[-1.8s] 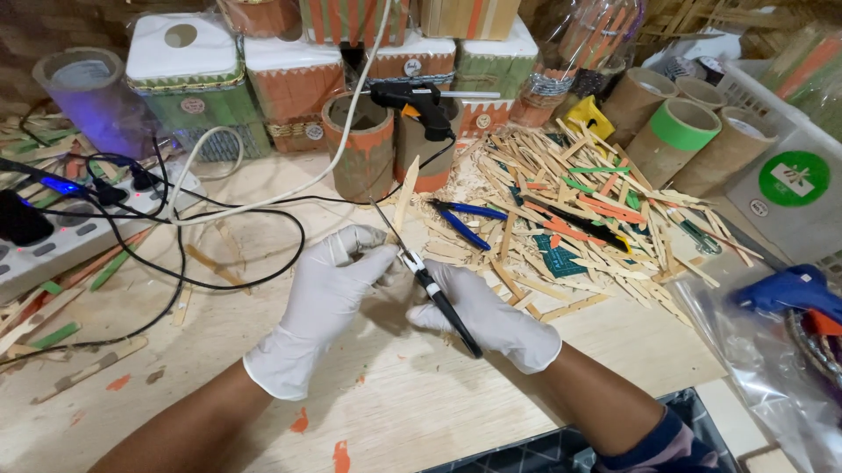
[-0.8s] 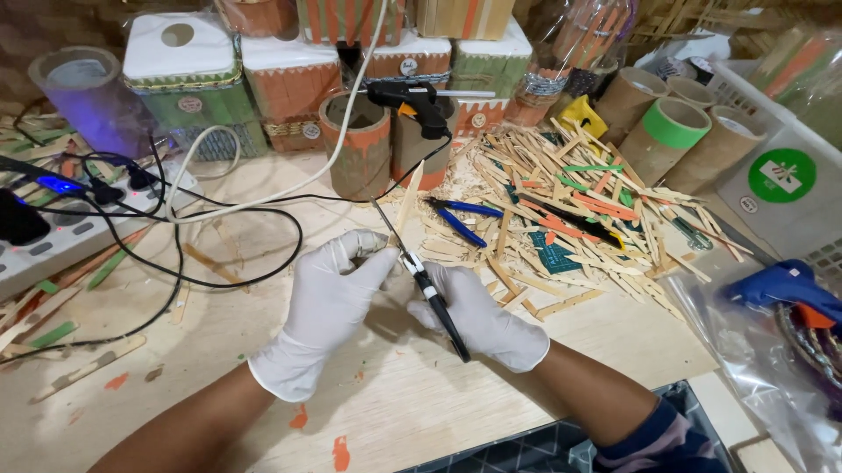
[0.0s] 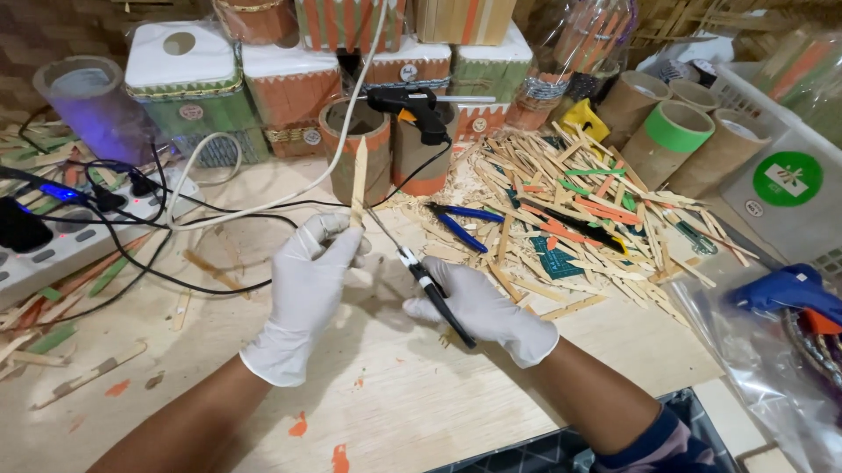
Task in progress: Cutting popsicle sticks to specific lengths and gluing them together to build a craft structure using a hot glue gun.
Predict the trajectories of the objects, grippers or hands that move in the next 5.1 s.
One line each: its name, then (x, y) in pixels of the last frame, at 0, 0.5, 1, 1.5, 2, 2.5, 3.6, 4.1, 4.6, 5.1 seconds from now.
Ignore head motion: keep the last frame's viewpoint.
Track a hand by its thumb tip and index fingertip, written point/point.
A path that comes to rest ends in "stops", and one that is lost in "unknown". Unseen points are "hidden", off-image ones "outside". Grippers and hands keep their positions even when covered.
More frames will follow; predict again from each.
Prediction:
black-handled scissors: (416, 268) (423, 261) (410, 264) (437, 248) (442, 249) (445, 247) (446, 253) stops
pale pointed popsicle stick: (358, 188) (398, 218) (386, 220) (423, 210) (413, 220) (415, 219) (426, 211) (428, 209) (433, 210) (435, 212)
left hand: (360, 235)/(361, 223) (383, 253)/(383, 246) (385, 245)/(383, 233) (423, 227)/(422, 221) (413, 221)/(413, 217) (417, 221)/(417, 217) (427, 229)/(425, 225) (423, 226)/(426, 230) (426, 234)/(428, 230) (426, 235)/(429, 233)
right hand: (404, 311)/(423, 295) (406, 310)/(423, 294) (404, 308)/(414, 293) (422, 291)/(419, 269) (429, 288)/(431, 273) (421, 288)/(439, 273) (427, 290)/(430, 275) (431, 286)/(443, 279) (427, 291)/(440, 271) (432, 284)/(454, 289)

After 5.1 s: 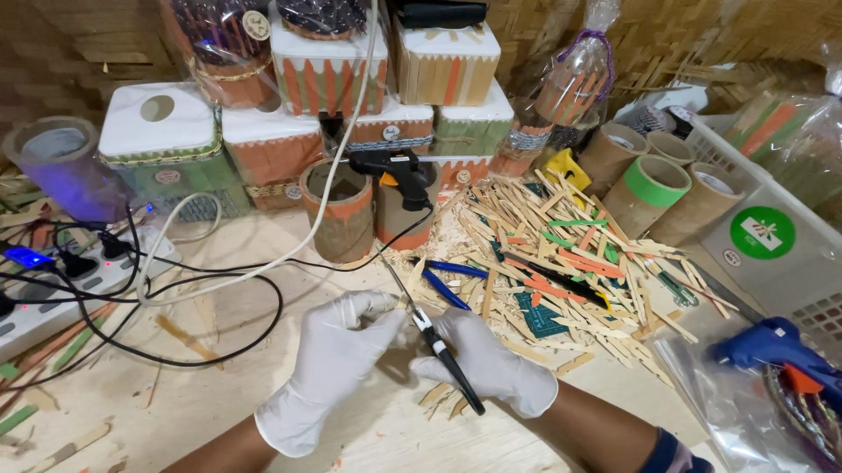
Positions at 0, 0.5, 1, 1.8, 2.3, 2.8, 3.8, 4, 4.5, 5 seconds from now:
pale pointed popsicle stick: (410, 288) (411, 285) (412, 285) (404, 287) (404, 289) (404, 297) (396, 285) (381, 269) (401, 292) (401, 293)
left hand: (401, 312)/(404, 309) (399, 313)/(403, 309) (401, 316)/(403, 311) (400, 308)/(402, 298) (399, 310)/(402, 303) (399, 318)/(402, 326) (391, 309)/(391, 303) (374, 298)/(376, 289) (399, 307)/(400, 299) (396, 310)/(401, 309)
right hand: (407, 367)/(431, 364) (412, 356)/(424, 355) (413, 353)/(424, 357) (420, 363)/(426, 353) (415, 368)/(425, 357) (406, 372)/(404, 354) (407, 359)/(409, 343) (408, 370)/(424, 354) (414, 368)/(424, 354) (410, 369)/(428, 360)

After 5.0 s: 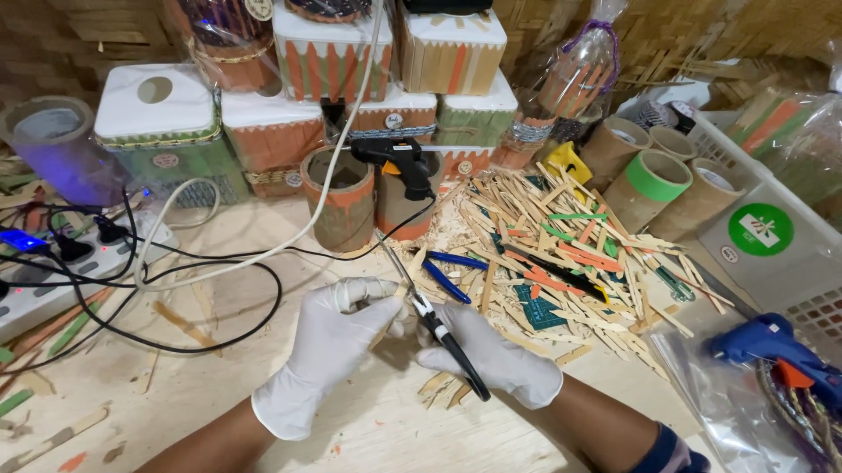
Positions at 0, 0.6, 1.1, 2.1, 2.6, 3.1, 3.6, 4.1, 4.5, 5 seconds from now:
black-handled scissors: (428, 313) (431, 320) (469, 276) (378, 331) (374, 336) (374, 337) (378, 335) (409, 294) (423, 275) (387, 312)
pale pointed popsicle stick: (405, 282) (412, 286) (382, 272) (183, 317) (196, 309) (198, 313) (200, 317) (267, 307) (308, 287) (270, 313)
left hand: (400, 299)/(405, 298) (402, 308)/(402, 302) (382, 286)/(378, 271) (185, 315)/(158, 299) (189, 315)/(182, 303) (200, 304)/(191, 302) (203, 320)/(196, 302) (262, 330)/(259, 303) (297, 306)/(298, 287) (275, 301)/(271, 302)
right hand: (413, 358)/(431, 349) (411, 348)/(435, 352) (439, 310)/(446, 302) (386, 358)/(393, 336) (397, 358)/(397, 332) (400, 358)/(400, 329) (402, 355)/(403, 327) (432, 316)/(443, 293) (440, 310)/(455, 283) (413, 330)/(437, 301)

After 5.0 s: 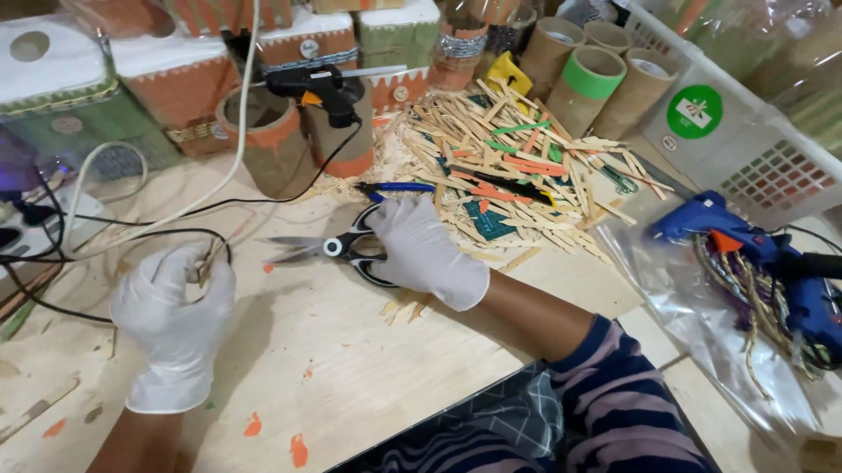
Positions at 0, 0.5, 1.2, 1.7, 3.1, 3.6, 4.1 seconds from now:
black-handled scissors: (337, 247) (304, 242) (304, 242) (304, 242) (304, 242) (304, 242) (301, 235)
pale pointed popsicle stick: (208, 260) (305, 256) (513, 193) hidden hidden hidden hidden
yellowish pointed popsicle stick: (397, 304) (397, 304) (397, 304) (397, 304) (326, 276) (238, 259) (282, 261)
left hand: (212, 248)/(206, 249) (303, 278)/(294, 265) (312, 276)/(313, 261) (354, 309)/(361, 284) (314, 270)/(315, 273) (227, 243)/(245, 251) (282, 290)/(288, 259)
right hand: (364, 259)/(384, 228) (313, 283)/(308, 270) (482, 180)/(491, 177) (435, 273)/(437, 264) (336, 325)/(327, 276) (388, 244)/(396, 244) (340, 270)/(351, 238)

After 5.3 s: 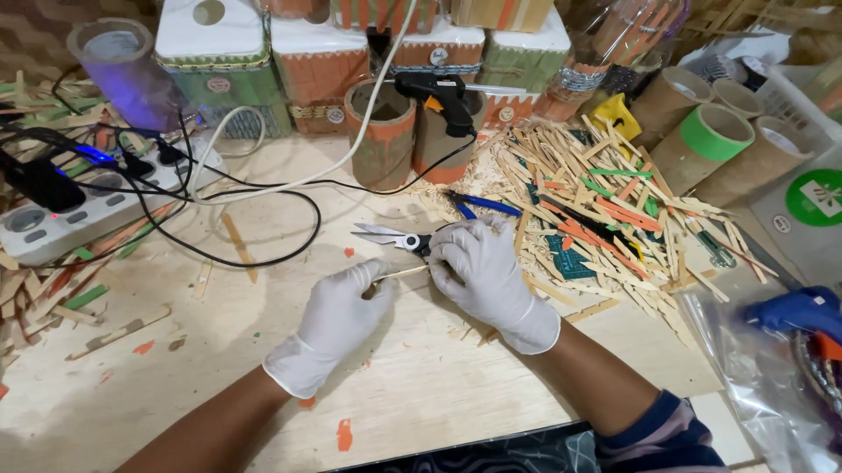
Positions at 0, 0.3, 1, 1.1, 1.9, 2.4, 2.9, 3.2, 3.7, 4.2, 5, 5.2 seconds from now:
black-handled scissors: (413, 242) (413, 242) (416, 244) (416, 243) (474, 228) (463, 249) (497, 198) (463, 233) (453, 247) (452, 250) (448, 256) (449, 258)
yellowish pointed popsicle stick: (401, 272) (405, 271) (372, 237) (376, 235) (356, 199) (395, 198) (414, 138) (423, 150) (455, 178) (446, 178) stops
left hand: (390, 285)/(391, 272) (390, 279)/(390, 272) (362, 255)/(371, 244) (362, 253)/(369, 241) (333, 237)/(339, 231) (362, 228)/(365, 230) (387, 187)/(385, 194) (390, 198)/(389, 205) (429, 223)/(418, 220) (420, 228)/(419, 219) (427, 238)/(429, 229) (426, 238)/(427, 225)
right hand: (430, 263)/(440, 261) (433, 264)/(442, 260) (463, 236)/(474, 227) (448, 263)/(461, 237) (511, 237)/(511, 211) (447, 288)/(456, 253) (463, 235)/(464, 233) (445, 269)/(453, 263) (438, 281)/(452, 282) (436, 284)/(453, 284) (440, 304)/(452, 293) (436, 299)/(452, 294)

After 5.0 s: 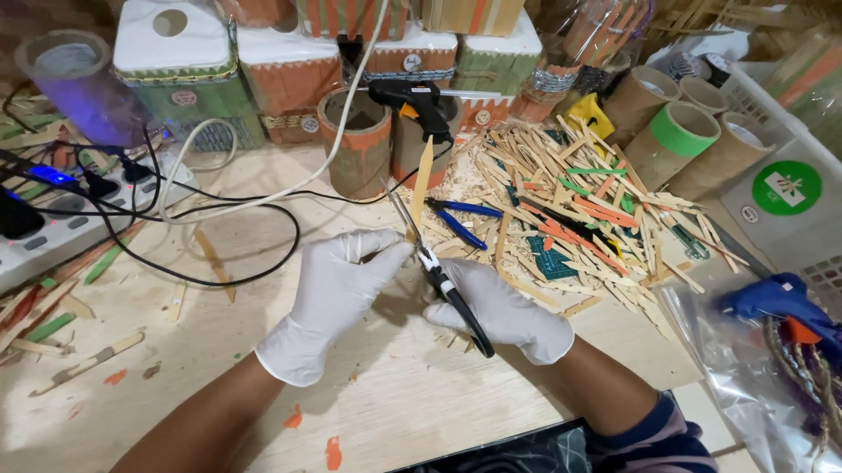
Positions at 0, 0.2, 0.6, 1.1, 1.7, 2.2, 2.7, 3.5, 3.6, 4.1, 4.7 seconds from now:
black-handled scissors: (432, 267) (432, 269) (430, 268) (431, 267) (428, 266) (428, 261) (429, 263) (428, 262) (429, 265) (437, 252) (439, 248)
yellowish pointed popsicle stick: (420, 189) (420, 191) (420, 191) (420, 190) (416, 188) (416, 181) (420, 184) (416, 181) (399, 171) (423, 194) (427, 197)
left hand: (409, 250)/(410, 240) (408, 250)/(408, 237) (410, 249)/(408, 238) (405, 255)/(403, 249) (405, 252)/(402, 248) (404, 243)/(400, 232) (410, 249)/(404, 237) (405, 244)/(401, 233) (399, 237)/(397, 229) (403, 247)/(402, 240) (407, 253)/(405, 248)
right hand: (426, 315)/(437, 303) (421, 311)/(437, 305) (420, 316)/(437, 306) (415, 308)/(441, 301) (414, 307)/(434, 307) (420, 315)/(429, 304) (421, 318)/(434, 309) (410, 308)/(428, 304) (409, 313)/(426, 300) (423, 304)/(438, 295) (423, 297)/(436, 285)

